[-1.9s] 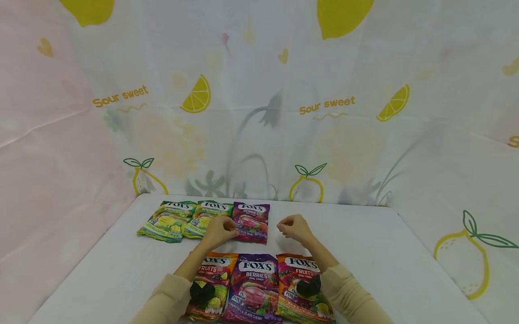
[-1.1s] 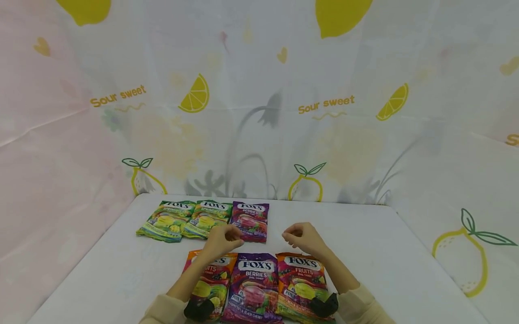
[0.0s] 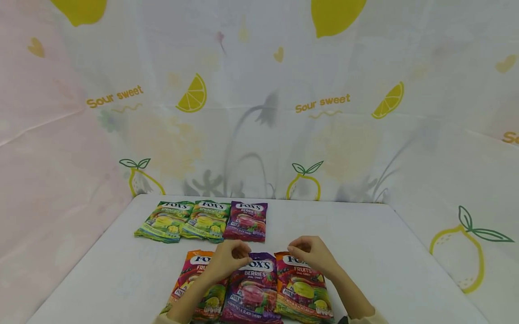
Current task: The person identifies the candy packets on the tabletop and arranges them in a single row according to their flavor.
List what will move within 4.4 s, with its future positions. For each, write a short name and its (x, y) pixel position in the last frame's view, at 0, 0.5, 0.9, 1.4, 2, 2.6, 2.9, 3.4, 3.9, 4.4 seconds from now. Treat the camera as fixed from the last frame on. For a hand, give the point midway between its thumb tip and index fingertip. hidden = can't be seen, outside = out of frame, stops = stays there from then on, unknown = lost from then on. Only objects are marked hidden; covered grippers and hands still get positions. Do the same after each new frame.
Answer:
left hand: (246, 257) (245, 269) (243, 277) (240, 281) (230, 284) stops
right hand: (284, 250) (281, 259) (275, 272) (269, 283) (272, 287) (272, 287) (264, 290) (271, 289) (266, 293) (265, 288)

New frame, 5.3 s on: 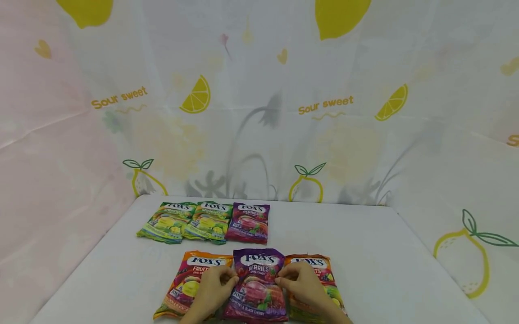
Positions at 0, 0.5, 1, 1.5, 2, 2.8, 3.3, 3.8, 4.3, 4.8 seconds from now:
purple Fox's Berries candy packet: (258, 283) (262, 281) (265, 277) (271, 271) (276, 260) (283, 244) (283, 234) (282, 227) (282, 224) (280, 221)
left hand: (234, 281) (239, 277) (243, 272) (247, 265) (254, 253) (260, 240) (261, 229) (261, 224) (262, 221) (259, 218)
right hand: (271, 281) (277, 278) (281, 274) (286, 268) (291, 257) (296, 240) (296, 230) (294, 224) (294, 219) (292, 217)

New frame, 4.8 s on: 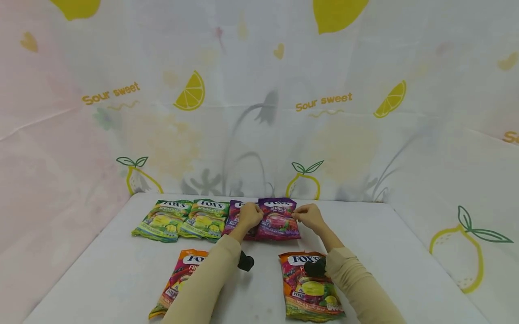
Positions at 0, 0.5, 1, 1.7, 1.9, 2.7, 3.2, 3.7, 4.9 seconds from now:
left hand: (257, 216) (256, 214) (260, 215) (263, 216) (264, 216) (262, 217) (265, 226) (265, 237) (268, 259)
right hand: (289, 215) (290, 214) (291, 215) (292, 218) (293, 217) (296, 221) (292, 221) (292, 228) (298, 254)

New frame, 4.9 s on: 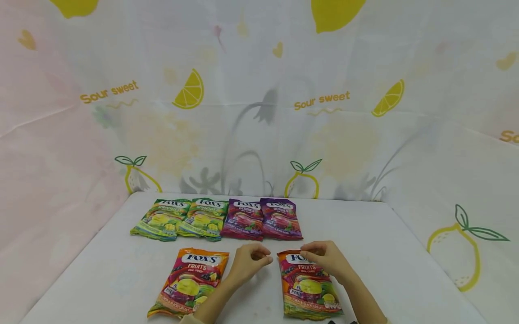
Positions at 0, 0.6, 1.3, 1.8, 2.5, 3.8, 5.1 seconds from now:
orange Fox's Fruits candy packet: (308, 283) (308, 283) (308, 283) (308, 283) (309, 284) (311, 284) (328, 263)
left hand: (267, 257) (267, 272) (273, 285) (281, 291) (289, 302) (289, 299) (306, 277)
right hand: (297, 252) (301, 269) (312, 281) (319, 287) (328, 296) (327, 298) (344, 275)

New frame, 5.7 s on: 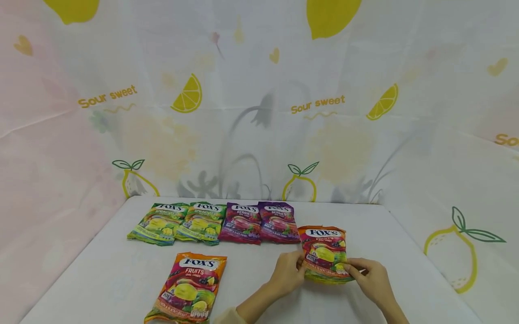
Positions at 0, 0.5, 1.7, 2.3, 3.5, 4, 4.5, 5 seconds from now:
orange Fox's Fruits candy packet: (325, 255) (323, 246) (314, 223) (313, 222) (316, 224) stops
left hand: (303, 267) (301, 258) (295, 234) (294, 231) (296, 238) (297, 236) (298, 239) (302, 250)
right hand: (341, 266) (338, 256) (329, 229) (328, 226) (332, 232) (333, 236) (335, 238) (335, 242)

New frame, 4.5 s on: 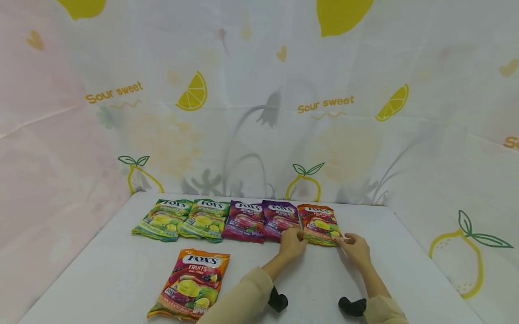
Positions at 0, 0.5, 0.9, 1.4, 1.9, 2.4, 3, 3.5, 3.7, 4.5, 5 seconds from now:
left hand: (301, 239) (305, 250) (306, 259) (301, 270) (291, 280) (272, 280) (260, 284) (253, 284) (248, 283) (228, 278) (213, 276)
right hand: (338, 239) (339, 243) (326, 249) (319, 258) (310, 265) (297, 271) (285, 281) (275, 285) (270, 285) (254, 284) (242, 287)

